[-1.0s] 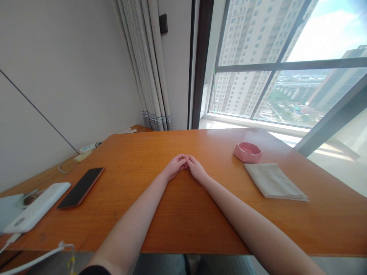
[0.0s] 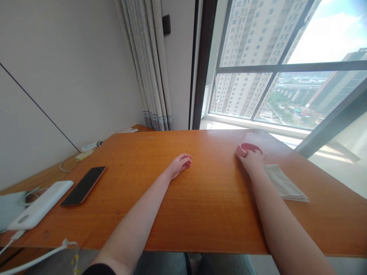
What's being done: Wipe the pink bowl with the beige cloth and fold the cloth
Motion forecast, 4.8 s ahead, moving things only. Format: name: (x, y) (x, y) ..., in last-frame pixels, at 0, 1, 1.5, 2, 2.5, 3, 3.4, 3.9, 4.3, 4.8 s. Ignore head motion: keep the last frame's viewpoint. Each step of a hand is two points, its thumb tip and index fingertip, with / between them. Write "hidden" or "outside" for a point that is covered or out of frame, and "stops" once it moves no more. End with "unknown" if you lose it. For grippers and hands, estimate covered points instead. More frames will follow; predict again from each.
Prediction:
pink bowl: (249, 150) (150, 147) (125, 154) stops
beige cloth: (282, 184) (282, 184) (282, 184) (282, 184) (274, 182) (175, 173) (169, 174) (117, 187) (110, 187) (110, 187)
left hand: (190, 158)/(191, 158) (157, 158)/(151, 157) (134, 160)/(127, 157) (134, 160)/(128, 155) (173, 176)/(175, 174) (159, 176)/(154, 162) (157, 175)/(155, 158) (102, 185)/(103, 179) (146, 167)/(150, 164) (194, 161)/(193, 162)
right hand: (238, 154)/(243, 153) (192, 166)/(191, 153) (191, 171)/(187, 156) (209, 162)/(209, 156) (248, 175)/(243, 173) (194, 162)/(190, 155) (177, 174)/(177, 165) (179, 174)/(177, 166) (189, 162)/(187, 156) (193, 156)/(190, 154)

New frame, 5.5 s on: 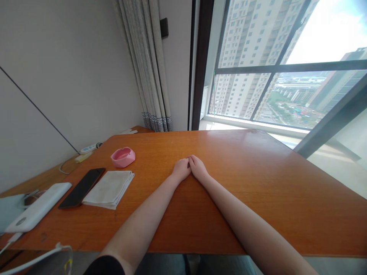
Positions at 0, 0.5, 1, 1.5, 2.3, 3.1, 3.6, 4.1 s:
pink bowl: (123, 157) (123, 157) (124, 154) (130, 152) (190, 160) (188, 160) (188, 161) hidden
beige cloth: (110, 189) (110, 189) (110, 189) (110, 189) (110, 189) (120, 192) (128, 192) (190, 154)
left hand: (191, 165)/(192, 166) (185, 162)/(185, 164) (132, 158)/(127, 155) (138, 157)/(135, 154) (188, 171)/(190, 160) (119, 186)/(105, 181) (129, 174)/(124, 172) (178, 143)/(172, 139)
right hand: (190, 158)/(186, 162) (189, 158)/(187, 163) (187, 158)/(186, 165) (186, 159)/(185, 165) (194, 159)/(193, 151) (194, 159)/(194, 151) (193, 155)/(194, 149) (198, 144)/(185, 147)

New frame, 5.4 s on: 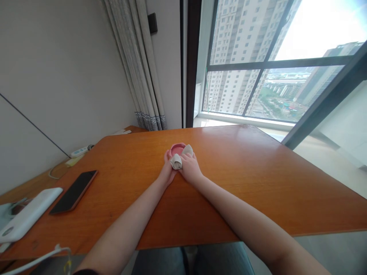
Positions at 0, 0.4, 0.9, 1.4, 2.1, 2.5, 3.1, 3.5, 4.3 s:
pink bowl: (178, 151) (174, 153) (172, 153) stops
beige cloth: (181, 157) (177, 159) (176, 160) (178, 160) (180, 160) (178, 160) stops
left hand: (176, 155)/(170, 150) (167, 151)/(166, 148) (170, 154)/(167, 151) (173, 155)/(164, 148) (174, 157)/(165, 148) (172, 155)/(164, 147) (169, 154)/(163, 145) (169, 157)/(166, 146) (169, 154)/(160, 144)
right hand: (177, 164)/(177, 161) (176, 167)/(175, 165) (175, 167)/(174, 167) (177, 166)/(174, 164) (177, 166)/(174, 164) (176, 165)/(174, 165) (176, 166)/(173, 166) (175, 167)/(172, 167) (177, 165)/(174, 165)

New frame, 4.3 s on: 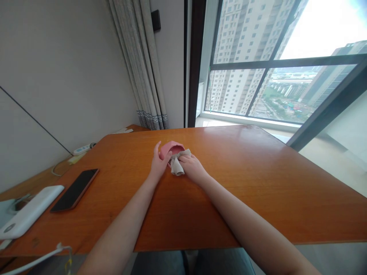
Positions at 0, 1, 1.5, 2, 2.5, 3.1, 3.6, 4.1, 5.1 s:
pink bowl: (172, 150) (174, 152) (172, 152) (171, 151) (174, 161) (177, 160) (175, 150) (173, 155) hidden
beige cloth: (179, 162) (179, 162) (184, 154) (177, 158) (183, 156) (186, 157) (180, 157) stops
right hand: (178, 165)/(176, 165) (178, 168)/(175, 166) (187, 160)/(183, 146) (175, 168)/(172, 156) (181, 164)/(178, 158) (181, 165)/(183, 164) (178, 166)/(176, 160) (178, 167)/(176, 164) (178, 164)/(175, 161)

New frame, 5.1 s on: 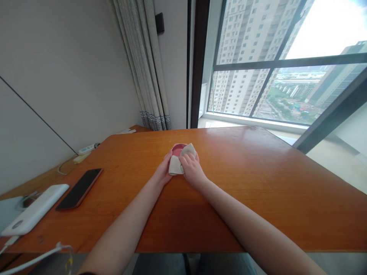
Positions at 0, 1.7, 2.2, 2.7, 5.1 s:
beige cloth: (181, 160) (194, 149) (194, 152) (193, 148) (191, 147)
right hand: (181, 164)/(177, 162) (195, 148)/(190, 145) (190, 153)/(192, 146) (191, 151)/(187, 147) (195, 150)/(190, 145)

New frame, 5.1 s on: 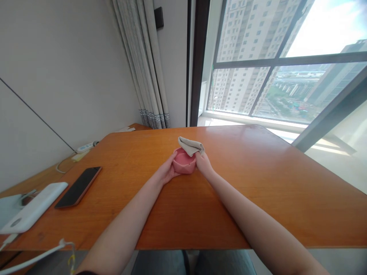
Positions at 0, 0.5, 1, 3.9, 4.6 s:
pink bowl: (184, 161) (181, 155) (178, 156) (185, 157) (185, 160)
beige cloth: (191, 146) (196, 153) (195, 154) (200, 150) (199, 151)
left hand: (178, 152)/(185, 153) (175, 151)/(176, 151) (170, 151)/(173, 148) (176, 153)/(179, 155) (177, 152)/(179, 155)
right hand: (194, 149)/(190, 144) (191, 150)/(188, 147) (191, 151)/(186, 152) (193, 152)/(190, 151) (193, 153)/(190, 152)

